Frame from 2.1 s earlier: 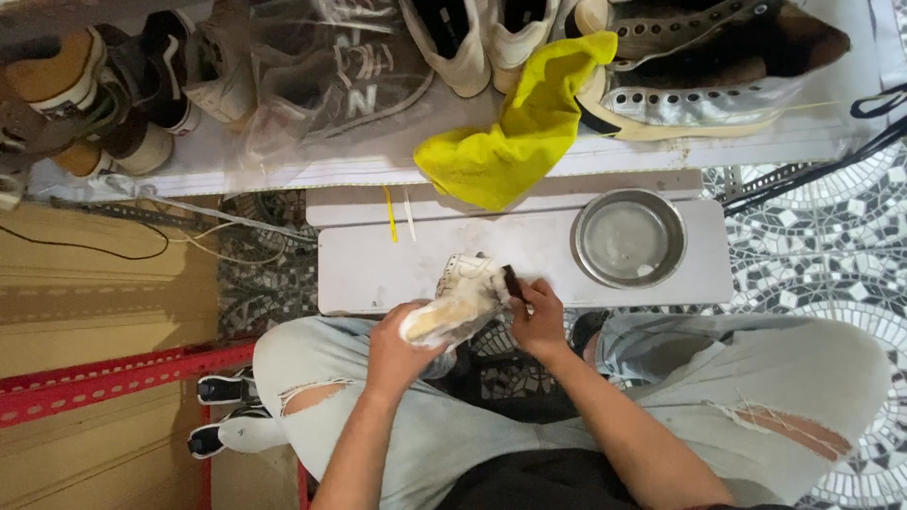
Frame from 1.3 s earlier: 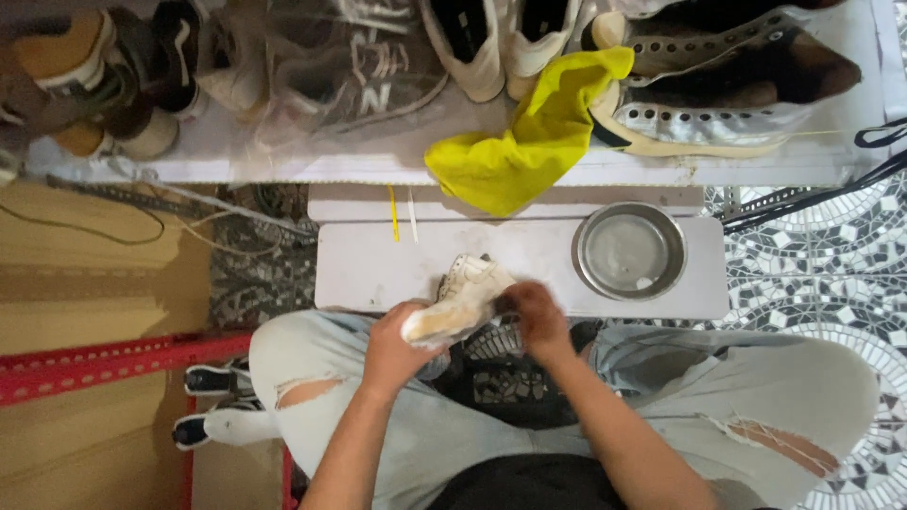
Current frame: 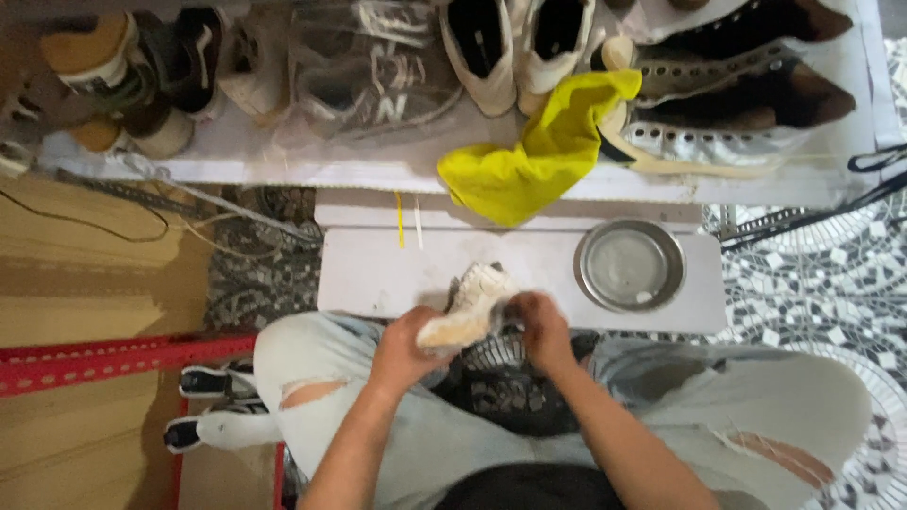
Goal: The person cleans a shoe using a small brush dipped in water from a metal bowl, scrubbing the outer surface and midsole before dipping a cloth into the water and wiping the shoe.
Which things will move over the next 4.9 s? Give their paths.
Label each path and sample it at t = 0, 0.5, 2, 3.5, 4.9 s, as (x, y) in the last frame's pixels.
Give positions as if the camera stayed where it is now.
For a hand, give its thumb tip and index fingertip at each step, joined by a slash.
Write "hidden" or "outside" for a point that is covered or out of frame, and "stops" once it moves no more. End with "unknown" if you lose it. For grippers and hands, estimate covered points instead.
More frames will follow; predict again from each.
small dark-handled brush: (506, 313) (506, 319) (505, 316) (522, 300) (524, 303)
right hand: (529, 306)/(518, 299) (514, 318)/(514, 307) (522, 304)/(518, 298) (526, 302)/(527, 291) (529, 308)/(526, 295)

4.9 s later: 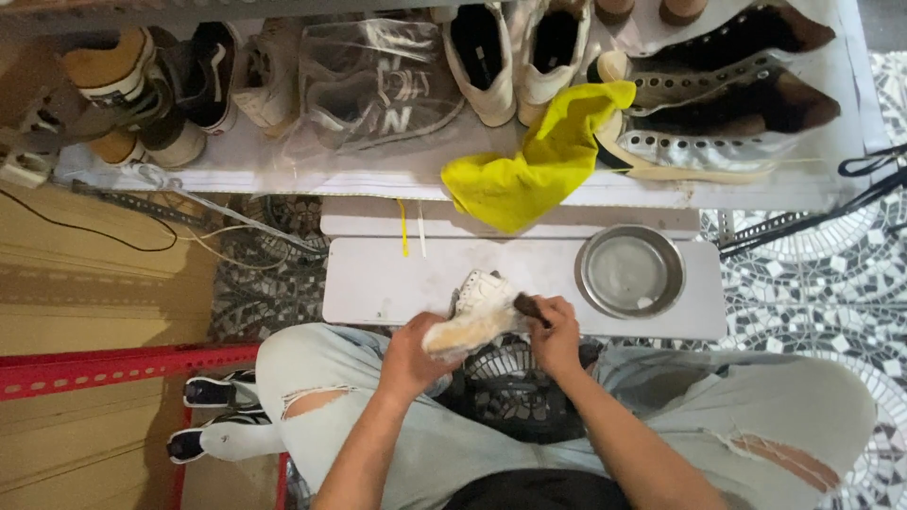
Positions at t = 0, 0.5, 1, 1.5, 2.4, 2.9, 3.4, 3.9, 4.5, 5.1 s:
white sneaker with tan sole: (473, 319) (470, 319) (461, 322) (487, 316) (481, 323) (486, 323) (491, 322) (490, 321) (486, 320) (470, 322)
small dark-handled brush: (527, 309) (528, 306) (605, 309) (559, 310) (558, 276) (550, 282) (531, 296) (539, 300) (530, 302) (514, 309)
left hand: (464, 353)/(446, 322) (457, 347)/(439, 316) (431, 353)/(445, 286) (465, 351)/(456, 300) (458, 320)/(447, 306) (456, 309)/(444, 296) (468, 305)/(466, 295) (463, 301)/(462, 291) (456, 304)/(458, 292) (432, 301)/(439, 291)
right hand: (532, 314)/(530, 301) (530, 316)/(534, 303) (608, 311)/(615, 309) (563, 310)/(568, 309) (552, 286)/(569, 278) (549, 293)/(550, 284) (530, 304)/(531, 304) (540, 306)/(544, 313) (529, 310)/(527, 317) (513, 316)/(515, 319)

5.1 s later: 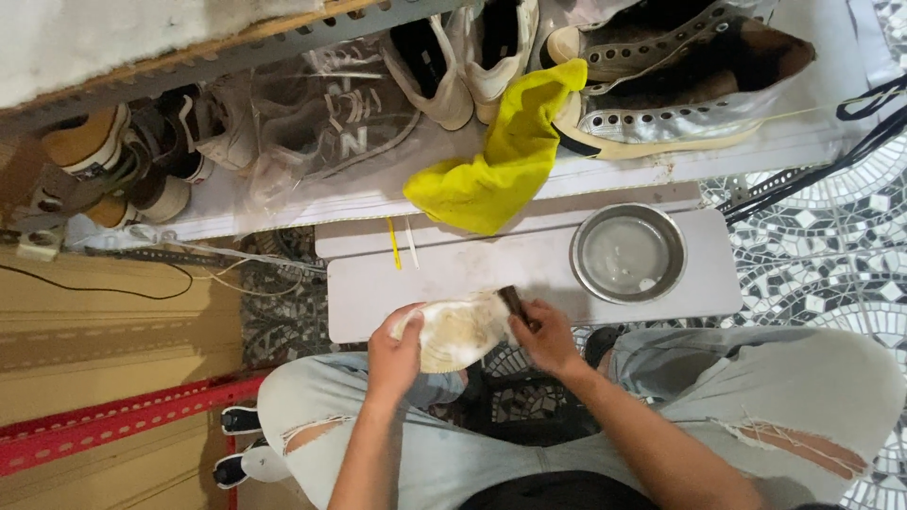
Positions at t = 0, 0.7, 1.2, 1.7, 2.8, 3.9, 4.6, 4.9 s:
white sneaker with tan sole: (459, 331) (468, 328) (476, 328) (472, 326) (470, 326) (480, 324) stops
small dark-handled brush: (512, 307) (534, 295) (534, 296) (536, 299) (533, 296) (502, 313) (523, 300) (521, 303)
left hand: (417, 316)/(424, 305) (425, 316)/(433, 302) (440, 313)/(446, 299) (430, 311)/(436, 298) (432, 311)/(440, 298) (446, 297)/(469, 286) (448, 303)/(475, 290) (432, 299)/(474, 291)
right hand: (511, 315)/(514, 318) (531, 297)/(537, 308) (530, 303)/(536, 314) (533, 302)/(541, 319) (531, 301)/(533, 306) (507, 318)/(506, 323) (524, 307)/(527, 316) (519, 311)/(521, 320)

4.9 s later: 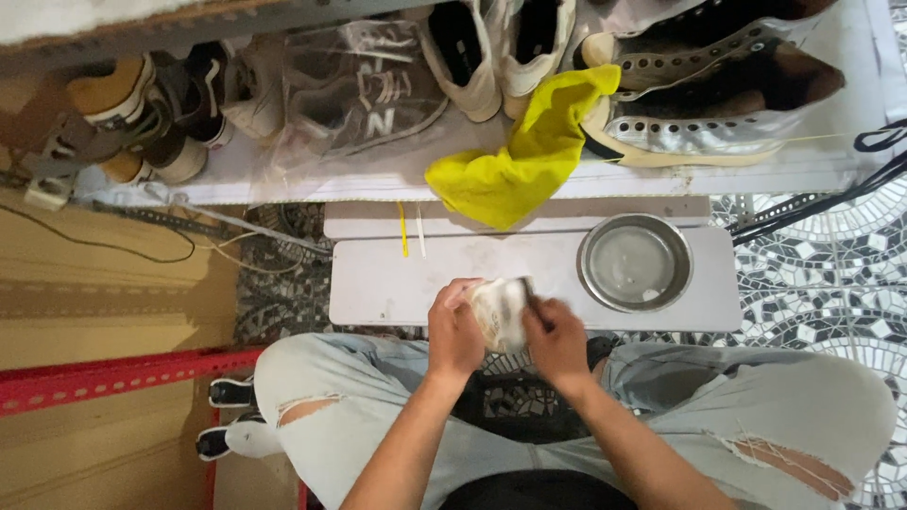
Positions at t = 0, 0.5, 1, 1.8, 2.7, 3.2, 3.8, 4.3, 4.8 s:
white sneaker with tan sole: (496, 313) (491, 312) (486, 313) (460, 320) (460, 306) (485, 313) (483, 314) (473, 316) (468, 315)
small dark-handled brush: (529, 300) (522, 299) (519, 303) (534, 287) (504, 292) (515, 299) (519, 302) (517, 304) (507, 308)
left hand: (448, 284)/(487, 282) (435, 287)/(477, 290) (441, 288)/(465, 282) (418, 280)/(422, 284) (407, 275)/(451, 272) (507, 359)/(482, 273) (500, 357)/(473, 281) (490, 360)/(457, 286) (484, 355)/(446, 286)
right hand: (526, 308)/(527, 317) (522, 308)/(526, 312) (517, 312)/(518, 308) (536, 290)/(542, 284) (506, 309)/(510, 289) (518, 309)/(519, 291) (520, 314)/(523, 319) (519, 311)/(520, 315) (503, 317)/(506, 322)

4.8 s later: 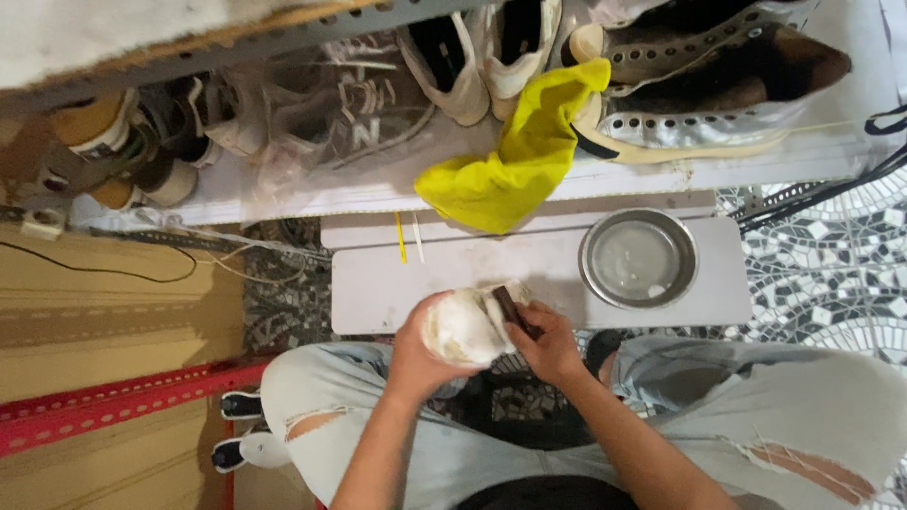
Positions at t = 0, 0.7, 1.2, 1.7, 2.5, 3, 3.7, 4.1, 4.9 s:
white sneaker with tan sole: (468, 326) (470, 328) (465, 325) (459, 328) (448, 334) (467, 329) (469, 328) (475, 324) (471, 331)
small dark-handled brush: (509, 313) (533, 298) (533, 297) (527, 295) (494, 301) (491, 301) (493, 311) (538, 273) (456, 310)
left hand: (486, 366)/(444, 297) (482, 374)/(445, 301) (470, 367)/(433, 298) (465, 371)/(431, 299) (466, 376)/(431, 299) (492, 366)/(461, 296) (496, 364)/(467, 303) (499, 361)/(456, 297) (493, 353)/(473, 293)
right hand: (506, 323)/(509, 327) (532, 305)/(535, 311) (531, 300)/(538, 313) (525, 301)/(533, 311) (493, 308)/(501, 321) (489, 311)/(498, 309) (490, 323)/(504, 327) (544, 284)/(548, 272) (470, 314)/(465, 316)

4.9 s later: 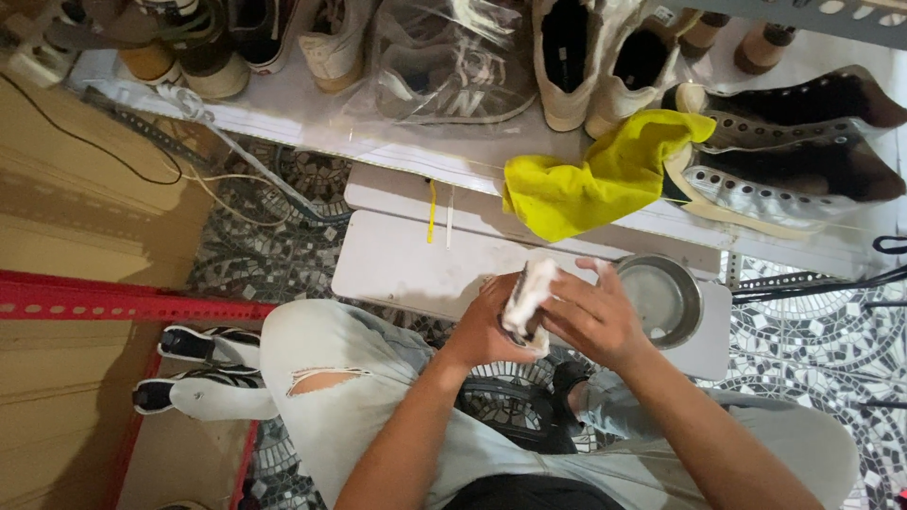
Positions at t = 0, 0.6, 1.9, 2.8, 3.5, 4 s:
white sneaker with tan sole: (527, 320) (531, 312) (544, 300) (536, 292) (541, 317) (542, 315)
small dark-handled brush: (529, 296) (601, 288) (576, 329) (558, 338) (586, 305) (604, 310)
left hand: (543, 347)/(541, 285) (542, 356)/(540, 271) (553, 342)/(542, 265) (544, 333)/(521, 264) (549, 357)/(545, 275) (557, 349)/(553, 298)
right hand: (537, 303)/(543, 303) (604, 302)/(610, 276) (590, 350)/(586, 321) (575, 366)/(567, 353) (584, 323)/(590, 295) (608, 323)/(614, 304)

